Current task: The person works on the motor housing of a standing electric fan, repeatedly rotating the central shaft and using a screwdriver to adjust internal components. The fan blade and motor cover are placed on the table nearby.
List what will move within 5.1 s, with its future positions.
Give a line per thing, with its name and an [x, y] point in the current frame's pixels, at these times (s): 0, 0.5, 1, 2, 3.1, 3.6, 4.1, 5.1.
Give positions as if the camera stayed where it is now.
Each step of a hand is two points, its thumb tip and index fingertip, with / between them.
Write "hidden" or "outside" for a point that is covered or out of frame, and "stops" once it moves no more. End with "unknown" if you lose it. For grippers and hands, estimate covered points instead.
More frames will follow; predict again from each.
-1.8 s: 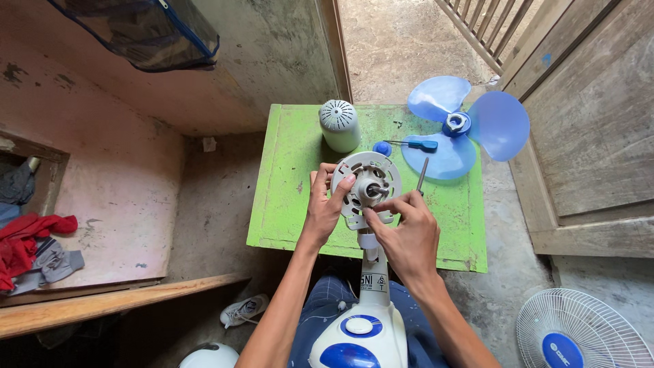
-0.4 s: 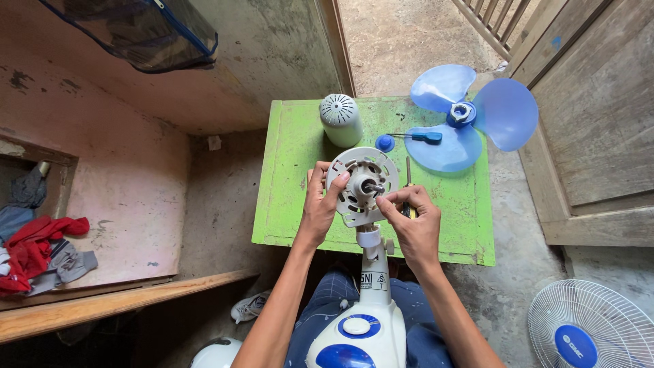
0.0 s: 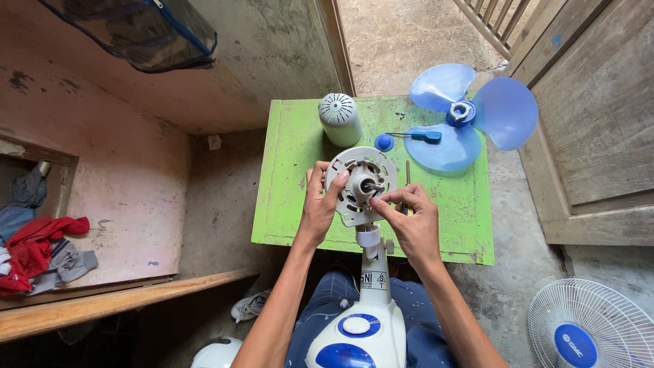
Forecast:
white and blue fan body with exposed motor: [373, 262] [373, 261] [372, 261] [369, 260] [370, 260] [369, 261] [365, 257] [367, 248]
black and yellow screwdriver: [409, 182] [410, 182] [411, 177] [405, 181] [405, 182] [418, 206] [442, 210] [420, 214]
left hand: [345, 175]/[343, 176] [347, 174]/[344, 175] [346, 174]/[343, 175] [343, 175]/[339, 175] [350, 179]/[341, 173] [350, 178]/[339, 171] [350, 174]/[339, 167] [351, 167]/[339, 161]
right hand: [373, 205]/[377, 200] [372, 204]/[378, 200] [371, 206]/[377, 199] [365, 206]/[368, 198] [365, 206]/[369, 199] [386, 205]/[394, 190] [489, 208]/[476, 203] [464, 212]/[457, 208]

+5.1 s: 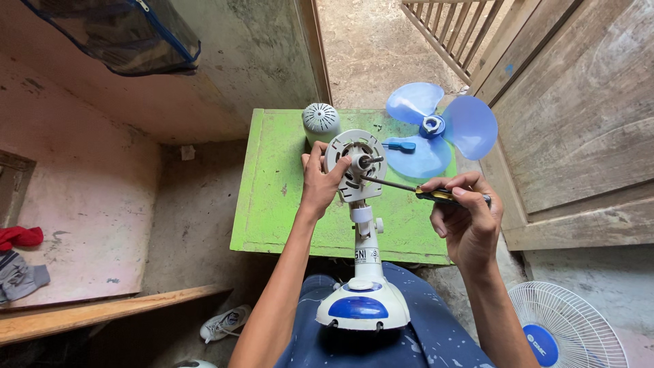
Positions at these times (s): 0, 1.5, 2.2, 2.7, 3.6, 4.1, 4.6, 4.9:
white and blue fan body with exposed motor: [366, 237] [357, 238] [334, 225] [330, 229] [329, 244] [319, 247] stops
black and yellow screwdriver: [424, 192] [423, 191] [388, 190] [377, 205] stops
left hand: [351, 160]/[339, 155] [338, 162]/[326, 157] [302, 154]/[291, 153] [306, 158]/[296, 157] [334, 161]/[328, 153] [319, 162]/[318, 158] [321, 158]/[322, 156] [324, 159]/[323, 153]
right hand: [460, 191]/[454, 188] [469, 189]/[462, 187] [390, 223]/[384, 214] [371, 165]/[373, 160] [385, 169]/[387, 171] [377, 170]/[376, 172] [366, 173]/[368, 173] [353, 174]/[358, 175]

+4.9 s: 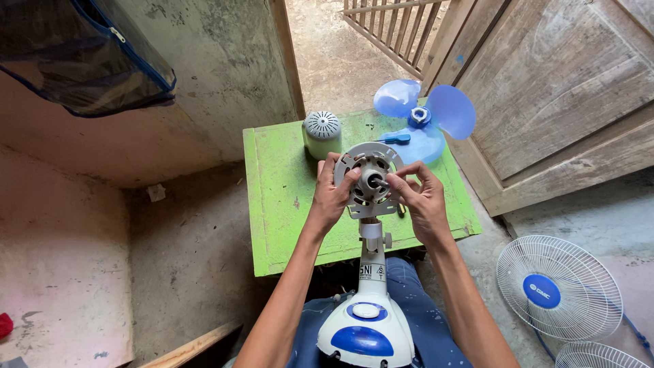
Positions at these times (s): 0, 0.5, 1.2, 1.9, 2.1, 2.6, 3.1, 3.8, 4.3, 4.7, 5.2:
white and blue fan body with exposed motor: [372, 256] [372, 255] [369, 257] [361, 259] [359, 260] [359, 262] [387, 271] [432, 252] [434, 247] [438, 240] [438, 238]
left hand: [358, 169]/[351, 163] [362, 170]/[353, 165] [359, 171]/[347, 165] [352, 172]/[339, 166] [349, 174]/[336, 168] [345, 178]/[335, 167] [376, 183]/[367, 183] [421, 170]/[407, 169] [421, 164]/[406, 165] [424, 164]/[409, 157] [424, 155]/[409, 156]
right hand: [393, 178]/[396, 178] [389, 180]/[395, 181] [386, 181]/[404, 160] [407, 178]/[412, 176] [403, 187]/[402, 175] [397, 186]/[394, 166] [420, 200]/[426, 172] [461, 186]/[457, 167] [458, 178]/[455, 163] [463, 172]/[459, 156] [464, 169]/[460, 154]

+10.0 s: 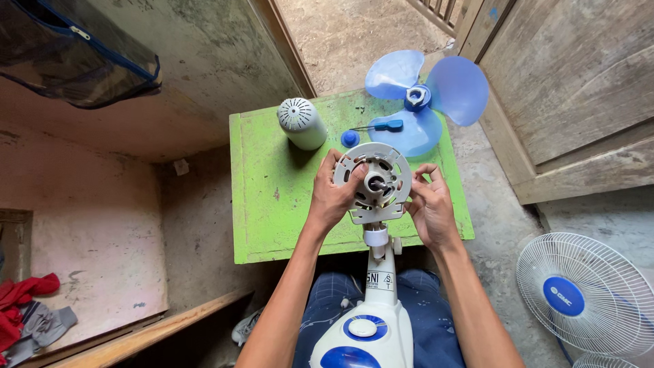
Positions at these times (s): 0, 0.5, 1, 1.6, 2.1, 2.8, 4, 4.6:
left hand: [366, 166]/[351, 171] [367, 169]/[351, 173] [364, 167]/[350, 173] [350, 181]/[348, 167] [360, 199]/[349, 166] [349, 190]/[345, 159] [351, 201]/[330, 158] [348, 198]/[334, 160]
right hand: [412, 180]/[419, 171] [406, 184]/[399, 171] [401, 183]/[391, 179] [400, 184]/[391, 177] [398, 185]/[389, 180] [396, 188]/[387, 181] [390, 188]/[381, 180] [390, 189]/[381, 179]

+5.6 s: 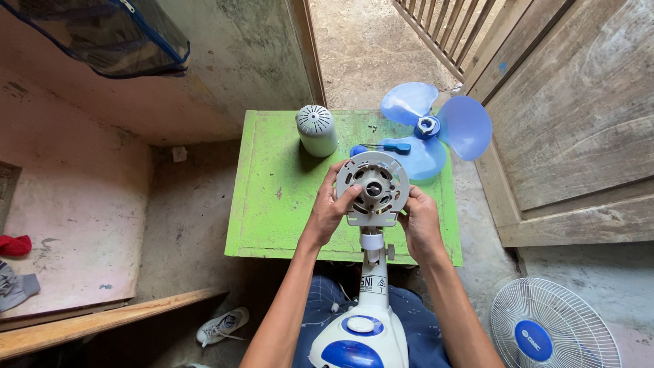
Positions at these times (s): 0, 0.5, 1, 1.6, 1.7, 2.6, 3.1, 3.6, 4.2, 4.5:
left hand: [359, 187]/[355, 163] [358, 185]/[354, 164] [358, 184]/[355, 161] [357, 184]/[355, 162] [355, 186]/[354, 163] [348, 185]/[350, 164] [349, 184]/[349, 164] [350, 185]/[351, 163] [363, 196]/[347, 160] [369, 197]/[345, 159]

